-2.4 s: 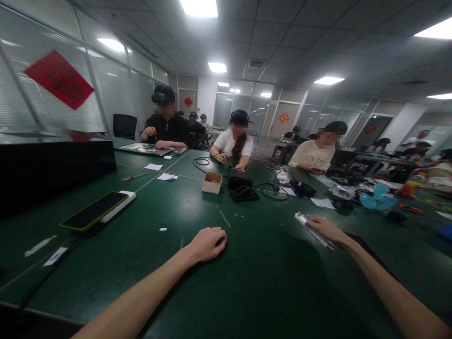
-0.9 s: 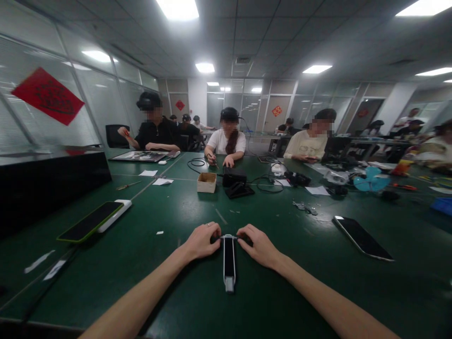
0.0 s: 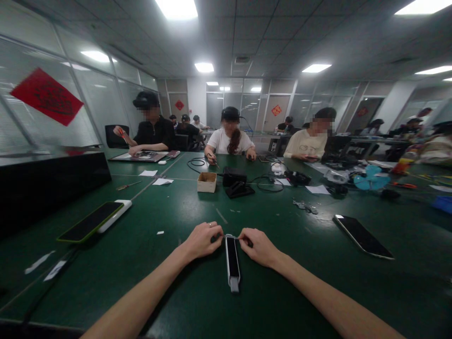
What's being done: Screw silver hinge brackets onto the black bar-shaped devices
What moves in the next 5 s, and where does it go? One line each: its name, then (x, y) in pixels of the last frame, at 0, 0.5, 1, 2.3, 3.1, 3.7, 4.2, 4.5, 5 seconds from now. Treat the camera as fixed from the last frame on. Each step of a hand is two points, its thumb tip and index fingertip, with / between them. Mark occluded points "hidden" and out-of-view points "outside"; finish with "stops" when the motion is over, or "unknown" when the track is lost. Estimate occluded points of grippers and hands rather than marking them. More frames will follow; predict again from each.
right hand: (241, 240)/(241, 244) (241, 243)/(241, 246) (240, 241)/(241, 245) (240, 242)/(239, 244) (239, 243)/(234, 239) (239, 241)/(240, 246) (237, 239)/(240, 244) (237, 239)/(242, 247) (239, 239)/(234, 237)

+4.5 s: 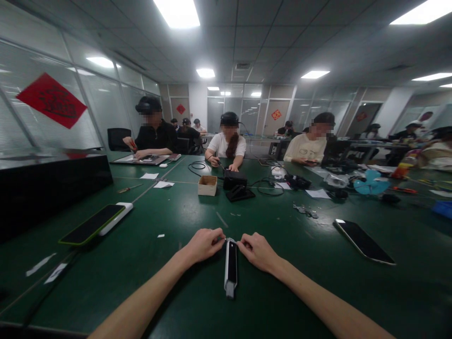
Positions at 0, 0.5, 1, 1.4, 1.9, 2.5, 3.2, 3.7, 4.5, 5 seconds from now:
pile of silver hinge brackets and screws: (306, 211) (306, 211) (306, 211) (294, 217) (276, 225) (250, 238) (255, 231) stops
right hand: (237, 243)/(242, 251) (239, 243)/(234, 241) (299, 208)/(318, 205) (289, 202)/(293, 198) (270, 226)/(268, 218) (251, 224)/(249, 216) (284, 210)/(278, 209) (288, 213)/(294, 213) (261, 231)/(258, 228) (260, 230)/(258, 231)

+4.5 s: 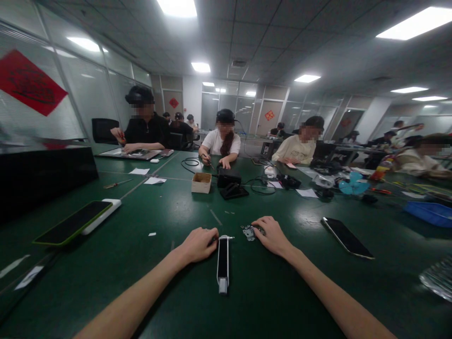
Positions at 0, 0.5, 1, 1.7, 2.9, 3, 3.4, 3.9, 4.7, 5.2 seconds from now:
black bar-shaped device with silver frame: (222, 263) (222, 262) (222, 262) (225, 264) (231, 269) stops
right hand: (254, 228)/(251, 226) (253, 228)/(251, 229) (254, 223)/(252, 227) (244, 233)/(242, 238) (239, 239)/(236, 242) (239, 239)/(236, 242) (238, 242)/(238, 245) stops

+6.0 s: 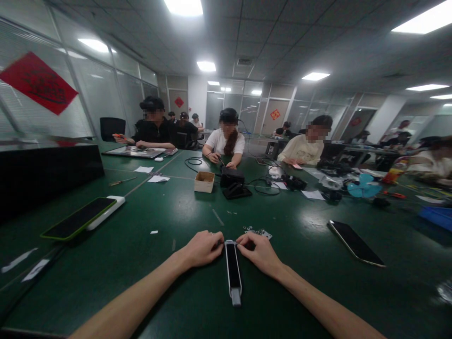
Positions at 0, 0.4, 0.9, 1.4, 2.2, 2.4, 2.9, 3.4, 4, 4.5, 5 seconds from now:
right hand: (239, 244)/(241, 249) (238, 246)/(238, 248) (239, 245)/(240, 248) (238, 247)/(238, 247) (238, 246)/(237, 246) (238, 246)/(236, 246) (242, 239)/(240, 241) (243, 239)/(238, 238) (244, 243)/(237, 241) stops

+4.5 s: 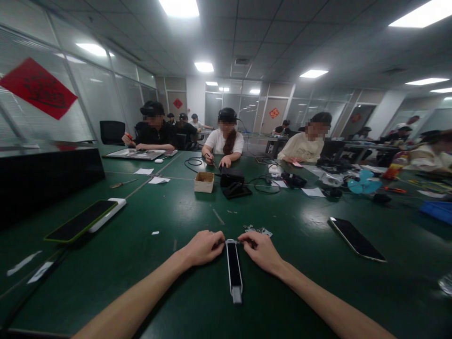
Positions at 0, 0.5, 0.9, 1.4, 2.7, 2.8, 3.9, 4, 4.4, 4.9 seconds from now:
right hand: (245, 243)/(237, 241) (244, 243)/(238, 243) (244, 243)/(238, 242) (240, 245)/(236, 242) (267, 226)/(264, 228) (269, 224)/(265, 226) (270, 240)/(268, 242) (266, 239)/(263, 241) (245, 241)/(242, 243) (244, 242)/(239, 242)

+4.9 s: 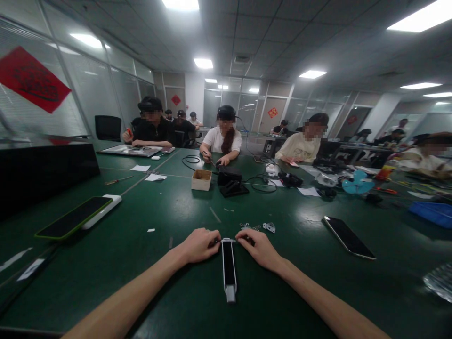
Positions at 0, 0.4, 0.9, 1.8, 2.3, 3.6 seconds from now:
right hand: (240, 240)/(236, 241) (238, 243)/(235, 241) (237, 246)/(232, 241) (237, 245)/(233, 240) (260, 225)/(255, 221) (263, 227)/(262, 229)

